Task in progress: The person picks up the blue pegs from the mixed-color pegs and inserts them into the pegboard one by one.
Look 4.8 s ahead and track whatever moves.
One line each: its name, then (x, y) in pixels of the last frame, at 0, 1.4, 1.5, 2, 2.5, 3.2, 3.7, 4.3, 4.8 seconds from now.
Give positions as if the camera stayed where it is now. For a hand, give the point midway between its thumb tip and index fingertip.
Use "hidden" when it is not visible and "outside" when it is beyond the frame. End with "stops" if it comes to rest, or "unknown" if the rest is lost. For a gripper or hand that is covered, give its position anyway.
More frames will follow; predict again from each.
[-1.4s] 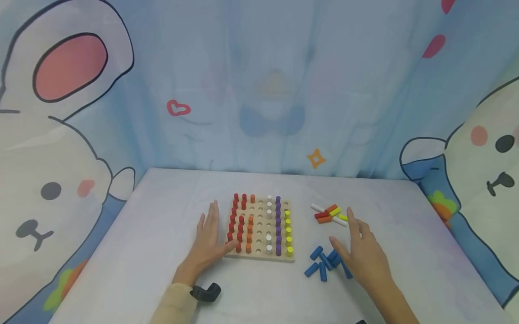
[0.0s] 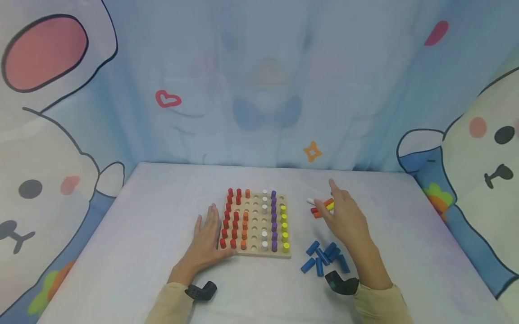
blue peg: (312, 248) (312, 248) (311, 249) (307, 247) (304, 243) (300, 233) (301, 228) (307, 219) (300, 198)
right hand: (336, 192) (324, 239) (322, 239) (317, 238) (318, 241) (315, 232) (315, 225) (318, 213) (313, 194)

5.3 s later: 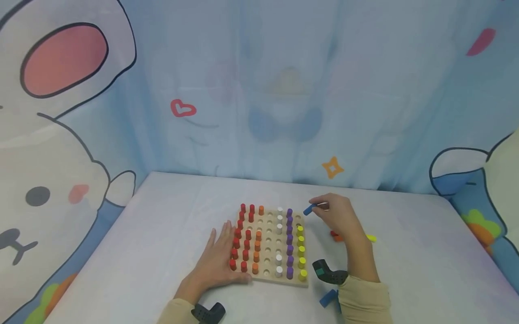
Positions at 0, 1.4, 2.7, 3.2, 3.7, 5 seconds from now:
blue peg: (310, 209) (287, 204) (274, 209) (271, 211) stops
right hand: (325, 205) (303, 202) (288, 206) (285, 208) stops

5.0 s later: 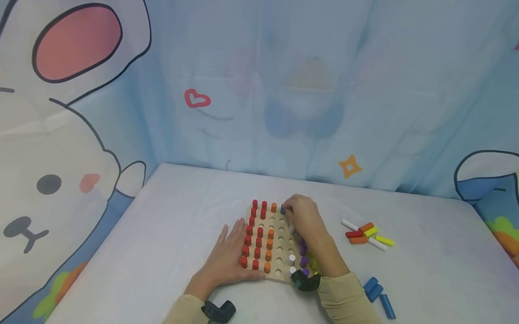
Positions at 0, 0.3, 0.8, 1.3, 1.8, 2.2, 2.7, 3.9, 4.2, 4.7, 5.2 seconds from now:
blue peg: (388, 306) (388, 306) (388, 306) (388, 306) (388, 306) (388, 306) (387, 300) (390, 275) (379, 266) (354, 252) (331, 238)
right hand: (298, 207) (299, 207) (300, 207) (330, 215) (378, 251) (392, 274) (397, 298) (401, 277) (392, 269) (367, 255) (343, 240)

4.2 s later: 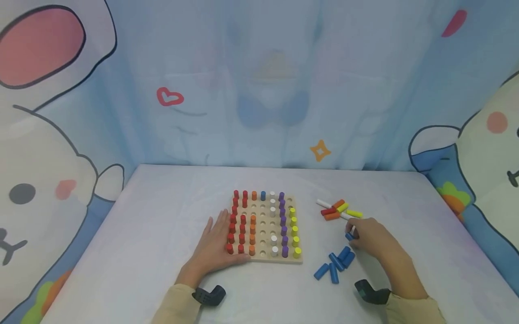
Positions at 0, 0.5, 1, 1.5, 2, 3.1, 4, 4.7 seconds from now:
blue peg: (350, 238) (329, 228) (308, 218) (308, 215) (308, 212) (299, 198) (272, 197) (264, 204)
right hand: (360, 238) (339, 229) (318, 219) (316, 216) (318, 212) (315, 195) (287, 195) (278, 201)

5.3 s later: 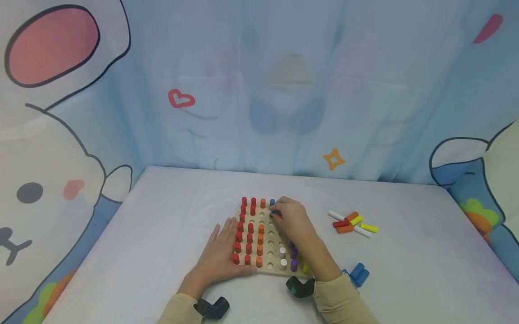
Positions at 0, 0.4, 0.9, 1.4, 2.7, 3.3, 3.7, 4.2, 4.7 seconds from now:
right hand: (285, 211) (285, 211) (284, 211) (284, 210) (284, 216) (282, 224) (307, 217) (348, 227) (369, 253)

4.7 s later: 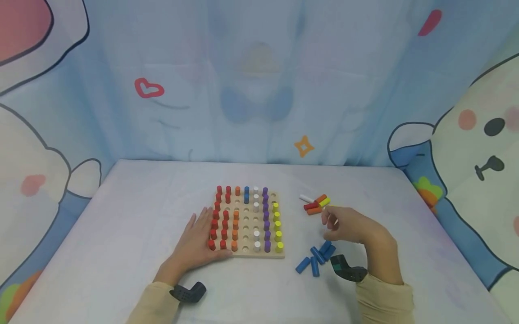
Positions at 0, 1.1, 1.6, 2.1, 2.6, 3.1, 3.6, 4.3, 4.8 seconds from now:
blue peg: (325, 247) (323, 243) (320, 238) (314, 231) (310, 224) (301, 219) (295, 215) (291, 212) (291, 206)
right hand: (335, 230) (331, 241) (327, 239) (322, 232) (318, 226) (310, 219) (305, 215) (301, 211) (301, 206)

